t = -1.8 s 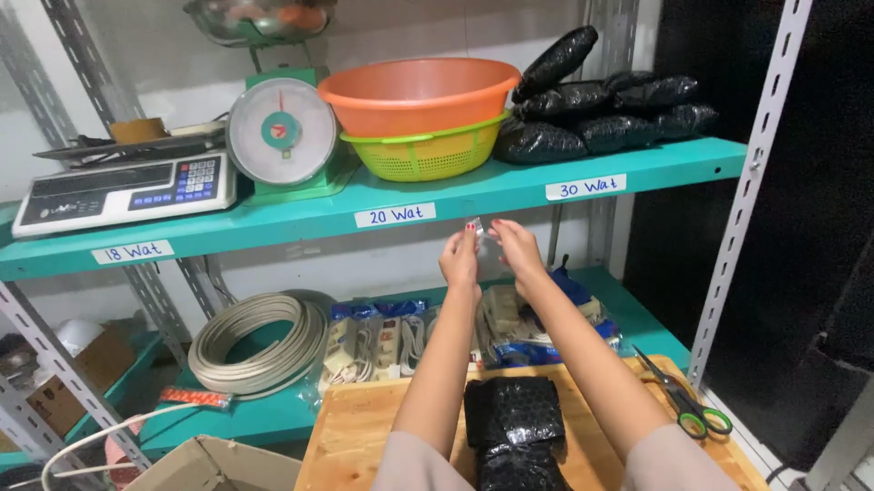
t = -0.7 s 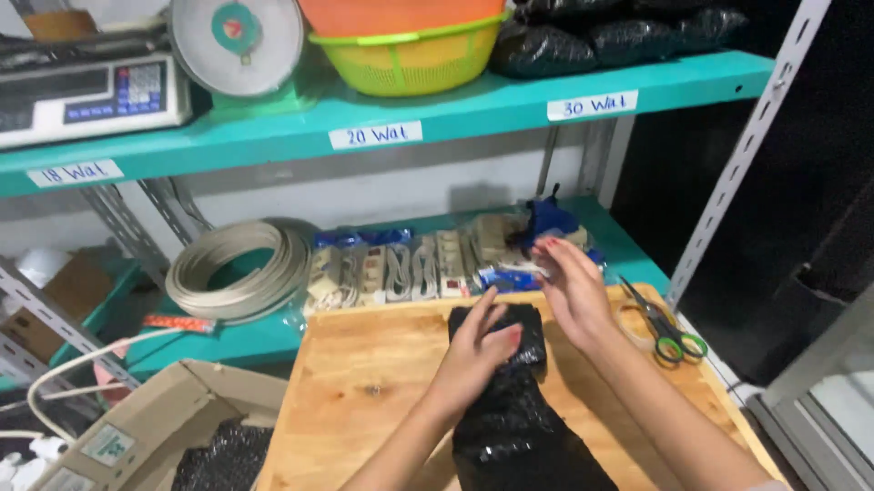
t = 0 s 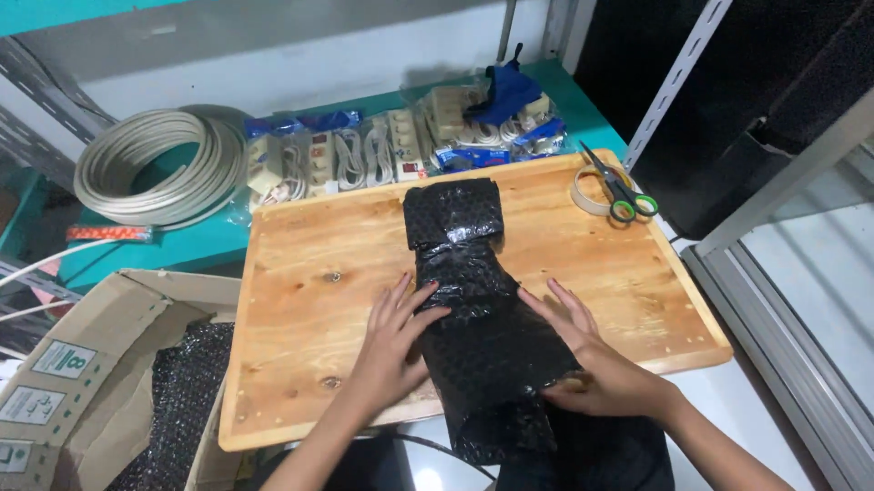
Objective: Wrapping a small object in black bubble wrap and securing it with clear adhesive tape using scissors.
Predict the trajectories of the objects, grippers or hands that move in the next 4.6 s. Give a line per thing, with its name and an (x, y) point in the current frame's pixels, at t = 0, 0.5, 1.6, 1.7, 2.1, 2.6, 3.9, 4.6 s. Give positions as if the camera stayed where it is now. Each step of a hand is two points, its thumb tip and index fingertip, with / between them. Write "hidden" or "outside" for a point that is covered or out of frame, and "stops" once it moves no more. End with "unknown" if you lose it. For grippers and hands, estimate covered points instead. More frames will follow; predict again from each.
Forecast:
black bubble wrap package: (475, 311) (453, 304) (452, 306) (453, 309) (451, 323) (458, 340) (433, 284) (438, 287)
left hand: (446, 352)/(449, 312) (448, 356)/(432, 340) (434, 339)/(426, 347) (434, 342)/(425, 353) (442, 373)/(429, 371) (428, 369)/(436, 351) (397, 307)/(404, 318) (400, 306)/(411, 328)
right hand: (532, 392)/(520, 297) (545, 319)/(550, 318) (551, 275)/(561, 241) (550, 320)/(527, 234) (474, 346)/(457, 306) (483, 361)/(467, 339) (452, 280)/(456, 256) (464, 315)/(455, 273)

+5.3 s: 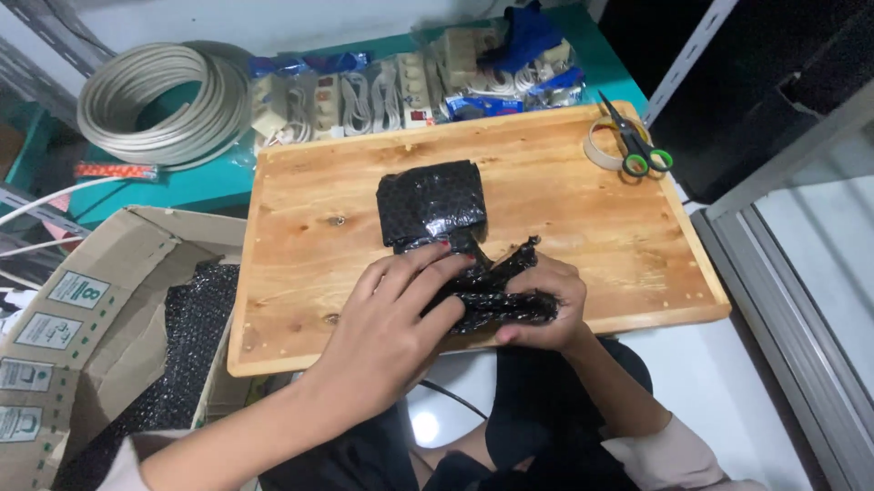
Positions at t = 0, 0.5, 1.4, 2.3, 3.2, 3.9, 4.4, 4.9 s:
left hand: (453, 310)/(450, 311) (420, 262)/(418, 258) (439, 191)/(428, 169) (432, 217)/(429, 195) (440, 212)/(430, 202) (436, 207)/(431, 201) (445, 201)/(433, 196) (444, 193)/(432, 208)
right hand: (497, 341)/(505, 296) (502, 279)/(504, 283) (455, 189)/(461, 180) (467, 189)/(471, 191) (464, 190)/(469, 193) (492, 258)/(509, 252) (518, 258)/(514, 267) (488, 274)/(490, 285)

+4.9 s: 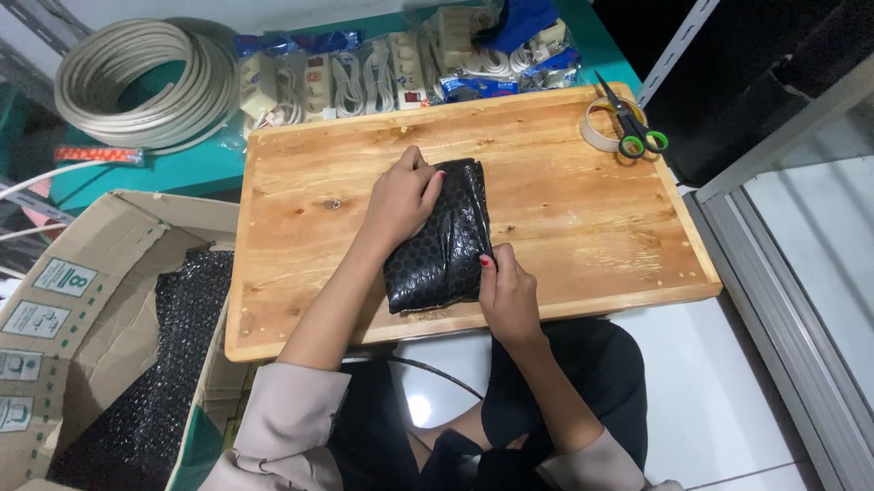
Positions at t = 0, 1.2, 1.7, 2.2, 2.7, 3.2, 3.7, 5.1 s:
black bubble wrap package: (441, 239) (402, 230) (389, 218) (424, 224) (433, 223) (458, 219) (456, 222) (470, 263)
strip of clear tape: (571, 217) (571, 217) (571, 217) (571, 217) (571, 217) (571, 217) hidden (490, 212)
left hand: (443, 177)/(431, 192) (371, 169)/(385, 195) (348, 167)/(364, 187) (374, 162)/(381, 198) (388, 162)/(390, 193) (408, 155)/(406, 182) (420, 158)/(411, 175) (464, 183)/(446, 205)
right hand: (487, 258)/(489, 269) (418, 283)/(422, 266) (426, 217)/(402, 225) (438, 236)/(461, 225) (495, 207)/(482, 218) (426, 294)/(444, 286) (550, 220)/(565, 204) (484, 228)/(485, 207)

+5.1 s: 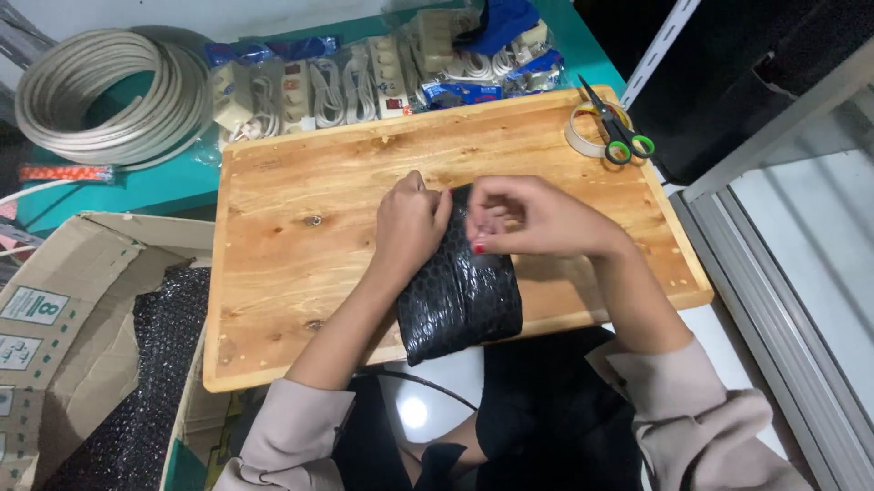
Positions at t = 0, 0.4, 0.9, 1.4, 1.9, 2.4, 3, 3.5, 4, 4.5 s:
strip of clear tape: (477, 233) (444, 225) (449, 222) (441, 213) (438, 218) (447, 216) (446, 217) (445, 182) (453, 232) (448, 236)
left hand: (450, 198)/(432, 220) (438, 198)/(428, 220) (427, 235)/(437, 205) (448, 261)/(444, 210) (447, 258)/(439, 214) (448, 257)/(439, 210) (448, 260)/(443, 208) (449, 260)/(448, 211) (457, 269)/(449, 228) (458, 270)/(448, 230)
right hand: (471, 251)/(471, 229) (440, 247)/(437, 218) (450, 244)/(449, 219) (438, 229)/(443, 202) (440, 235)/(439, 203) (443, 235)/(444, 200) (450, 232)/(446, 199) (442, 180)/(447, 183) (454, 243)/(450, 218) (452, 249)/(453, 220)

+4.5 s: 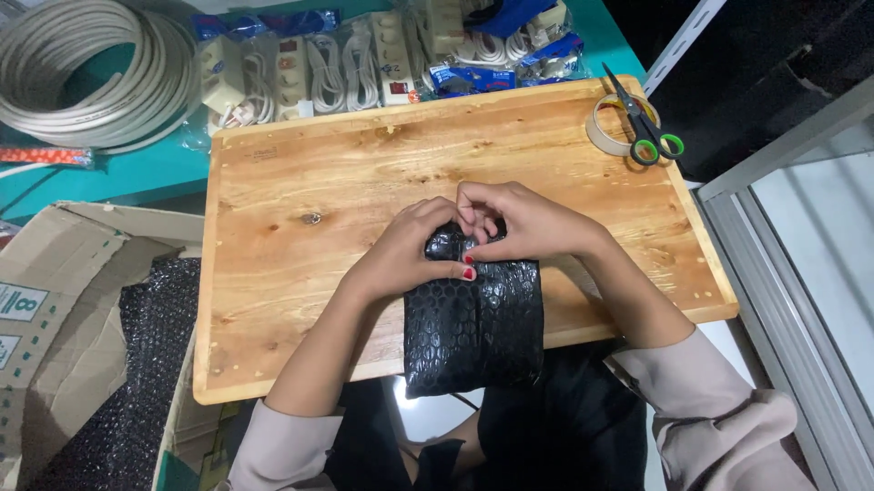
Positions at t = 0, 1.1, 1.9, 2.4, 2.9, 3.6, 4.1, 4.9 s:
left hand: (474, 281)/(464, 236) (476, 276)/(465, 231) (469, 272)/(471, 226) (467, 265)/(467, 231) (470, 266)/(469, 233) (471, 265)/(467, 246) (474, 275)/(479, 234) (457, 246)/(473, 221)
right hand: (469, 259)/(471, 227) (474, 267)/(475, 223) (473, 221)/(477, 216) (473, 222)/(478, 219) (475, 222)/(480, 222) (474, 222)/(474, 223) (488, 194)/(489, 194) (460, 316)/(469, 254)

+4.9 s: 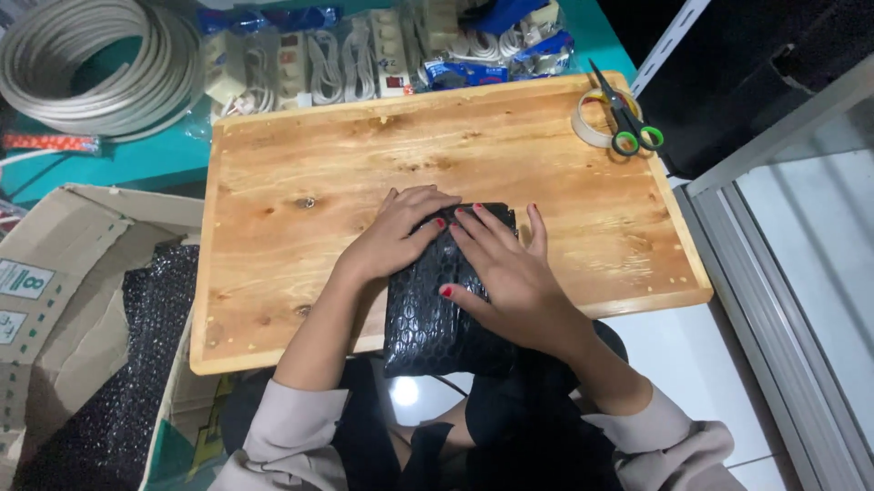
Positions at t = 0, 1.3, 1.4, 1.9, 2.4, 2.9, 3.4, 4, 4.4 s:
black bubble wrap package: (451, 291) (435, 294) (435, 293) (430, 285) (422, 249) (425, 254) (428, 257) (426, 264) (433, 257)
left hand: (441, 227)/(458, 204) (410, 331)/(393, 272) (407, 322)/(391, 272) (392, 300)/(382, 269) (361, 241)/(339, 223) (337, 346)/(318, 291) (331, 335)/(320, 284) (292, 337)/(306, 307) (274, 305)/(302, 283)
right hand: (440, 288)/(451, 232) (431, 287)/(480, 232) (431, 290)/(472, 228) (449, 276)/(483, 228) (494, 258)/(518, 212) (526, 249)/(524, 226) (523, 258)/(521, 235) (505, 281)/(515, 233) (503, 271)/(512, 225)

